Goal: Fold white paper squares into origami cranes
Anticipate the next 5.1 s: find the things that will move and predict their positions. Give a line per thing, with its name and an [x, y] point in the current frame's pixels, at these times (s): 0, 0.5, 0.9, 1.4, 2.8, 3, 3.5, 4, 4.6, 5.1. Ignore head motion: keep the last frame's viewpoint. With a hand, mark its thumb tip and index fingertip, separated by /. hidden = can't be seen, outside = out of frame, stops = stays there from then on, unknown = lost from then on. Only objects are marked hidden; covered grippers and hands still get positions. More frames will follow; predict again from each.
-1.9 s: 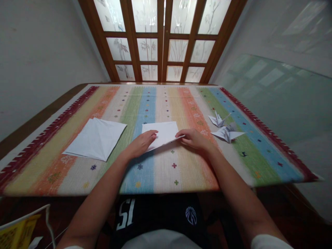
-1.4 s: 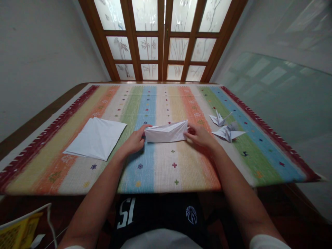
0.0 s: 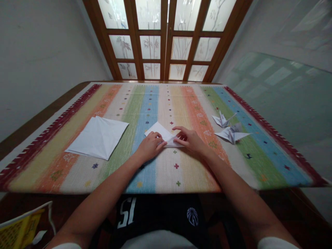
white origami paper: [164, 137] [163, 136] [163, 136] [164, 137] [169, 136] [169, 137] [172, 143] [172, 143] stops
left hand: [165, 144]/[164, 145] [164, 144]/[168, 145] [165, 146]/[168, 145] [167, 149]/[166, 145] [167, 142]/[167, 136] [164, 141]/[166, 136] [169, 145]/[168, 140] [168, 147]/[175, 139] [167, 148]/[170, 148] [165, 149]/[170, 146]
right hand: [174, 141]/[170, 133] [173, 139]/[168, 139] [173, 140]/[168, 137] [178, 144]/[173, 143] [176, 138]/[177, 134] [175, 140]/[173, 131] [173, 137]/[173, 139] [172, 139]/[172, 137] [173, 141]/[169, 140] [179, 138]/[175, 136]

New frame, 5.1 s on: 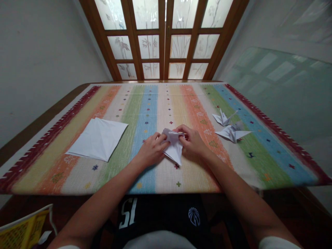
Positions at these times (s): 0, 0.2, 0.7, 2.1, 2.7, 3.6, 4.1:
white origami paper: [173, 145] [173, 146] [172, 136] [168, 144] stops
left hand: [165, 149]/[170, 146] [163, 151]/[171, 148] [164, 146]/[166, 144] [168, 160]/[166, 152] [165, 145]/[165, 146] [163, 147]/[165, 148] [164, 147]/[167, 138]
right hand: [179, 138]/[174, 135] [180, 139]/[175, 136] [178, 133]/[177, 134] [175, 152]/[172, 148] [174, 147]/[172, 147] [175, 141]/[170, 133] [174, 139]/[170, 134]

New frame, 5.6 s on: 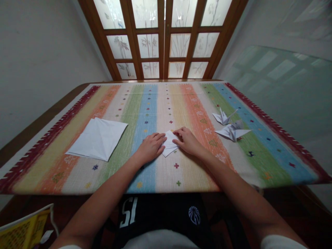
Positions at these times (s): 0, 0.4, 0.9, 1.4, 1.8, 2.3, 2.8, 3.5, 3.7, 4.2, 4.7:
left hand: [163, 146]/[167, 140] [163, 146]/[165, 142] [162, 147]/[163, 142] [161, 145]/[163, 138] [163, 149]/[163, 146] [165, 147]/[162, 150] [164, 145]/[164, 146] [163, 144]/[166, 142] [164, 145]/[166, 142] [162, 143]/[164, 136] [166, 155]/[168, 138]
right hand: [173, 140]/[171, 135] [173, 141]/[173, 139] [172, 147]/[170, 133] [174, 142]/[176, 145] [172, 143]/[171, 149] [171, 147]/[172, 149] [173, 140]/[170, 136] [171, 143]/[169, 144] [172, 142]/[171, 144] [172, 141]/[171, 136] [176, 139]/[175, 140]

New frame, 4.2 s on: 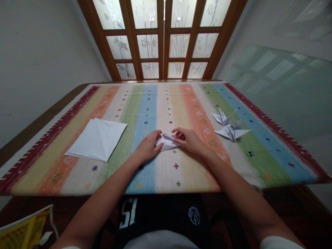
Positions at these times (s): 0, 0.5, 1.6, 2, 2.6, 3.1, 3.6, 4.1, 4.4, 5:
left hand: [162, 144]/[163, 136] [166, 155]/[168, 139] [169, 158]/[167, 132] [171, 152]/[167, 131] [169, 146]/[167, 131] [165, 143]/[166, 132] [163, 149]/[170, 135] [162, 148]/[169, 133] [164, 151]/[172, 136] [165, 151]/[174, 137]
right hand: [172, 141]/[171, 136] [176, 139]/[175, 140] [172, 138]/[173, 130] [169, 150]/[169, 143] [168, 144]/[166, 138] [167, 142]/[166, 133] [173, 137]/[171, 136] [168, 142]/[169, 139] [172, 141]/[171, 140] [173, 141]/[171, 140]

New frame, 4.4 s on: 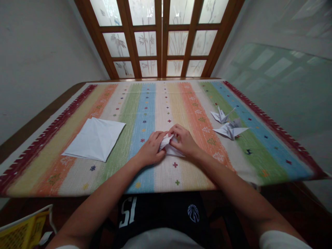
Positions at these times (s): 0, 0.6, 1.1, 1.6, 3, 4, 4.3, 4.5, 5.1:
left hand: [163, 150]/[170, 135] [164, 150]/[172, 136] [163, 146]/[169, 133] [164, 149]/[169, 141] [162, 143]/[167, 141] [167, 152]/[169, 151] [167, 143]/[165, 144] [161, 137]/[160, 133] [155, 147]/[163, 133]
right hand: [171, 140]/[169, 138] [171, 140]/[170, 139] [168, 144]/[163, 136] [166, 141]/[165, 135] [167, 138]/[166, 138] [170, 143]/[169, 140] [169, 139]/[167, 135] [169, 144]/[163, 136] [168, 153]/[167, 147]

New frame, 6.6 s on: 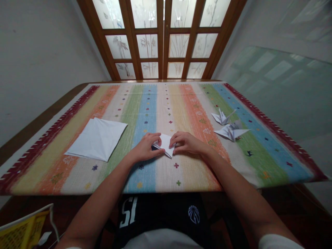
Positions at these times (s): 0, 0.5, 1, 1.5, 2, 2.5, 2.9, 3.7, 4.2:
white origami paper: [165, 145] [165, 143] [167, 142] [166, 141] [168, 141] [169, 140] [166, 140] [172, 145] [172, 147]
left hand: [163, 151]/[160, 147] [161, 145]/[160, 147] [159, 141]/[156, 145] [160, 141]/[159, 143] [160, 147]/[160, 145] [163, 146]/[163, 138] [166, 149]/[165, 136] [165, 150]/[171, 137] [162, 147]/[169, 137]
right hand: [171, 153]/[169, 150] [171, 143]/[171, 146] [171, 139]/[174, 140] [170, 142]/[165, 146] [168, 139]/[172, 144] [169, 140]/[169, 140] [169, 152]/[163, 140] [173, 136]/[172, 133] [171, 138]/[175, 139]

